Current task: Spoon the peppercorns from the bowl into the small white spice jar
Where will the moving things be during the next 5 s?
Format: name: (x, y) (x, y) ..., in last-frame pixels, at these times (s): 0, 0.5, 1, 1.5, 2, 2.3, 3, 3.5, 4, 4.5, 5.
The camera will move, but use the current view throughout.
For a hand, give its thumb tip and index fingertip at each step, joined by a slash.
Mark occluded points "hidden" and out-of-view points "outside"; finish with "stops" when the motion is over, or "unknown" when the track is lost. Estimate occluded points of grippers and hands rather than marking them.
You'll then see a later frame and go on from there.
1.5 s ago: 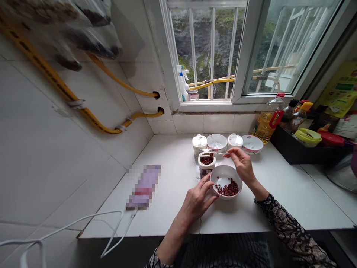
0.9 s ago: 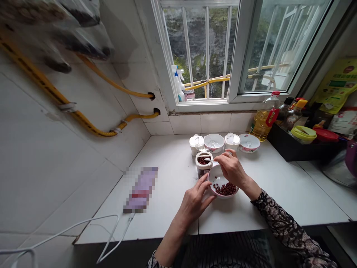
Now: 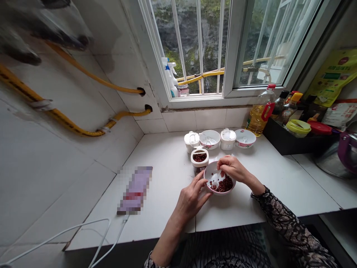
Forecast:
small white plastic spoon: (219, 176) (219, 168) (206, 156) (216, 171) (218, 172) (219, 170) (205, 156) (220, 170) (219, 172) (215, 163) (209, 156)
right hand: (222, 167)/(219, 172) (225, 159)/(222, 161) (214, 156)/(209, 159) (221, 165)/(217, 169) (223, 164)/(220, 166) (224, 161)/(221, 163) (213, 155)/(210, 157) (223, 162)/(221, 167) (223, 163)/(221, 165) (222, 155)/(221, 156) (220, 157)/(215, 160)

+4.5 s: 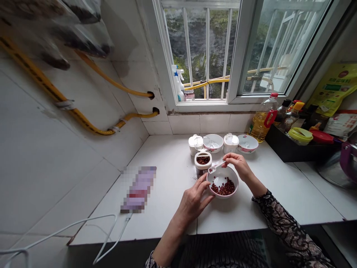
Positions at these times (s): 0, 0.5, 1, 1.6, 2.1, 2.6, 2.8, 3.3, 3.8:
small white plastic spoon: (218, 166) (213, 159) (217, 179) (223, 174) (219, 163) (217, 159) (222, 169) (221, 177) (223, 173)
right hand: (225, 159)/(223, 160) (223, 160)/(218, 163) (222, 171)/(219, 176) (228, 165)/(225, 167) (226, 157)/(224, 158) (227, 157)/(223, 159) (227, 162)/(223, 165) (224, 169)/(222, 173) (228, 164)/(225, 166)

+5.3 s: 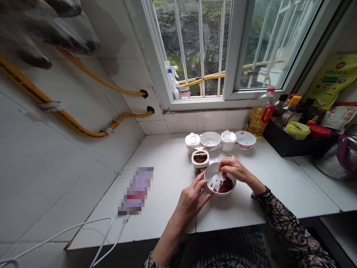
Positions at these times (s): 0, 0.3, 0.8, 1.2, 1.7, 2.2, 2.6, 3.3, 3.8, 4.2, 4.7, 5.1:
small white plastic spoon: (218, 175) (221, 172) (214, 157) (210, 155) (219, 178) (220, 173) (220, 171) (214, 158) (217, 178) (219, 174) (219, 178) (221, 171)
right hand: (222, 170)/(220, 173) (225, 163)/(223, 165) (222, 152)/(220, 153) (219, 154)/(215, 156) (222, 168)/(219, 175) (223, 165)/(221, 167) (224, 163)/(222, 165) (222, 154)/(218, 156) (219, 172)/(218, 177) (222, 165)/(221, 168) (223, 171)/(220, 174) (226, 163)/(223, 164)

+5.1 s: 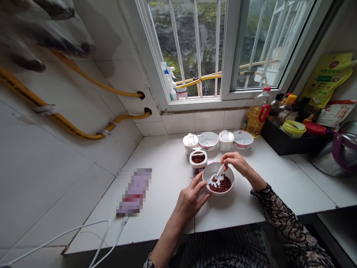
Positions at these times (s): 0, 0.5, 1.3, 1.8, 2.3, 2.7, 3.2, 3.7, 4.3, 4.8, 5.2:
small white plastic spoon: (219, 170) (218, 170) (217, 170) (209, 152) (217, 164) (216, 178) (218, 171) (210, 156) (216, 165) (217, 174) (217, 169)
right hand: (224, 162)/(221, 164) (221, 163)/(220, 166) (222, 162)/(219, 164) (217, 150)/(216, 151) (223, 156)/(220, 159) (219, 171)/(216, 175) (223, 162)/(220, 164) (218, 151)/(217, 152) (222, 157)/(219, 161) (219, 166)/(217, 169) (222, 161)/(221, 162)

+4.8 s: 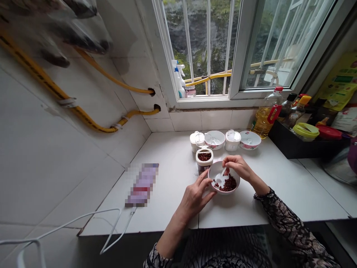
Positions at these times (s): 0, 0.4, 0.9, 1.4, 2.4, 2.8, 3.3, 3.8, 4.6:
small white plastic spoon: (223, 173) (223, 168) (214, 151) (221, 166) (224, 171) (216, 153) (224, 162) (223, 178) (217, 152)
right hand: (225, 165)/(223, 168) (229, 160)/(227, 162) (222, 150)/(219, 152) (227, 159)/(223, 163) (229, 162)/(226, 165) (226, 149)/(223, 150) (230, 154)/(227, 158) (227, 169)/(225, 173) (226, 147)/(224, 149)

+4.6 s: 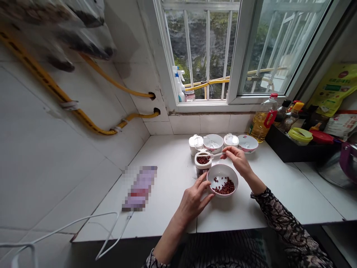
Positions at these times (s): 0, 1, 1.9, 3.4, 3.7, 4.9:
small white plastic spoon: (215, 155) (219, 166) (221, 177) (216, 155) (212, 158) (223, 175)
right hand: (225, 151)/(222, 152) (226, 160)/(223, 162) (223, 170)/(223, 173) (225, 150)/(226, 152) (221, 158)/(218, 162) (225, 167)/(226, 169)

